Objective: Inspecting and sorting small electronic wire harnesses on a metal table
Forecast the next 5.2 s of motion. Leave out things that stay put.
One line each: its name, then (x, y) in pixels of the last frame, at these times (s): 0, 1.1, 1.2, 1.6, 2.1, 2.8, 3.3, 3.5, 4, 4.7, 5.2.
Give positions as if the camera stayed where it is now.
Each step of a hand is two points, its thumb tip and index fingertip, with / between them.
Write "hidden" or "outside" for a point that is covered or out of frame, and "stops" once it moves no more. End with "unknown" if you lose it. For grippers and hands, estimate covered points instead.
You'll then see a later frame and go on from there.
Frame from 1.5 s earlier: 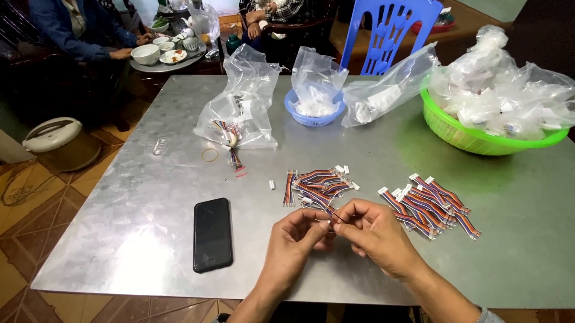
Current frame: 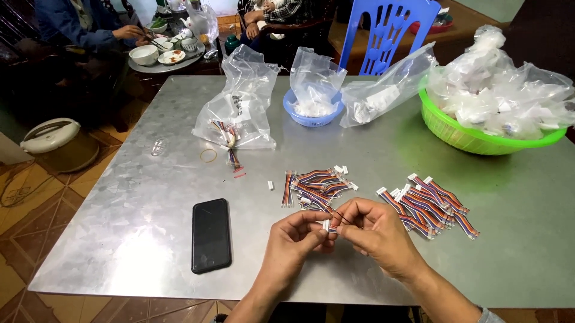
right hand: (339, 229)/(348, 234) (333, 225)/(336, 229) (337, 223)/(341, 228) (340, 226)/(348, 232) (338, 227)/(344, 231) (332, 227)/(336, 227) (332, 227)/(337, 229) (335, 225)/(340, 231) (338, 226)/(345, 232) stops

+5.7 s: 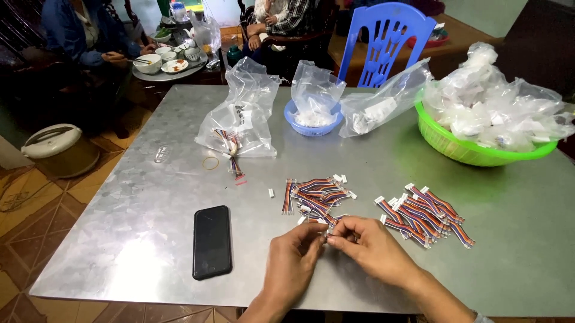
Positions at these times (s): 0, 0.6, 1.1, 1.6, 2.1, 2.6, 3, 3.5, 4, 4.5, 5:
multicolored ribbon wire strip: hidden (336, 221) (336, 223) (334, 222) (332, 222) (326, 214) (334, 219) (336, 221) (338, 220) (345, 219) (365, 212)
left hand: (323, 240)/(326, 229) (303, 225)/(309, 210) (308, 227)/(313, 216) (320, 238)/(324, 231) (321, 237)/(324, 230) (334, 237)/(330, 239) (333, 245)/(333, 248) (336, 244)/(334, 253) (326, 233)/(329, 240) (327, 233)/(331, 241) (311, 242)/(319, 234)
right hand: (328, 240)/(333, 246) (374, 207)/(369, 205) (339, 228)/(334, 216) (345, 226)/(340, 222) (351, 227)/(346, 227) (329, 231)/(332, 234) (327, 236)/(327, 238) (329, 230)/(340, 239) (330, 229)/(337, 234) (333, 221)/(332, 220) (350, 210)/(351, 208)

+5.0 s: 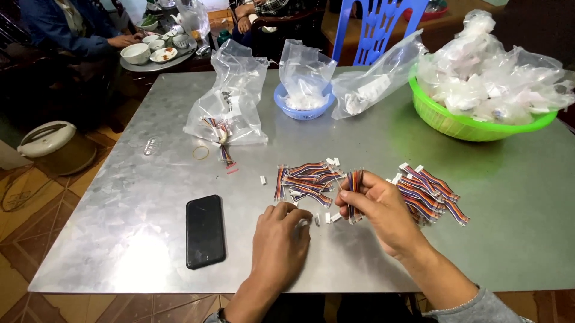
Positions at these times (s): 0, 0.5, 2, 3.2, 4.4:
multicolored ribbon wire strip: (354, 195) (343, 197) (335, 209) (327, 212) (333, 208)
left hand: (304, 227)/(311, 219) (302, 222)/(302, 222) (310, 212)/(315, 202) (315, 220)/(314, 211) (317, 219)/(319, 207)
right hand: (341, 193)/(342, 191) (330, 203)/(331, 206) (326, 220)/(323, 220) (320, 224)/(322, 226) (330, 220)/(332, 220)

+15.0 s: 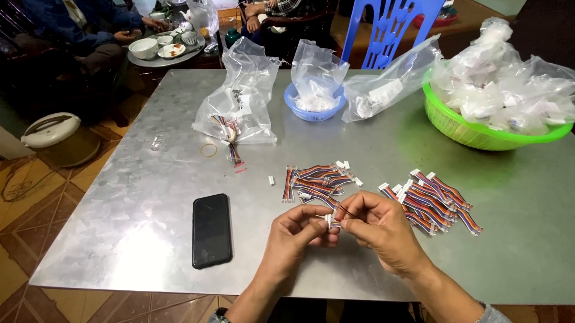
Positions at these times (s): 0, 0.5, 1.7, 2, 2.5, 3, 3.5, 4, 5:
right hand: (342, 223)/(352, 226) (342, 224)/(353, 227) (336, 221)/(343, 226) (334, 222)/(339, 225) (341, 221)/(350, 226) (339, 224)/(347, 227) (335, 223)/(342, 227) (336, 218)/(341, 223) (344, 222)/(348, 227)

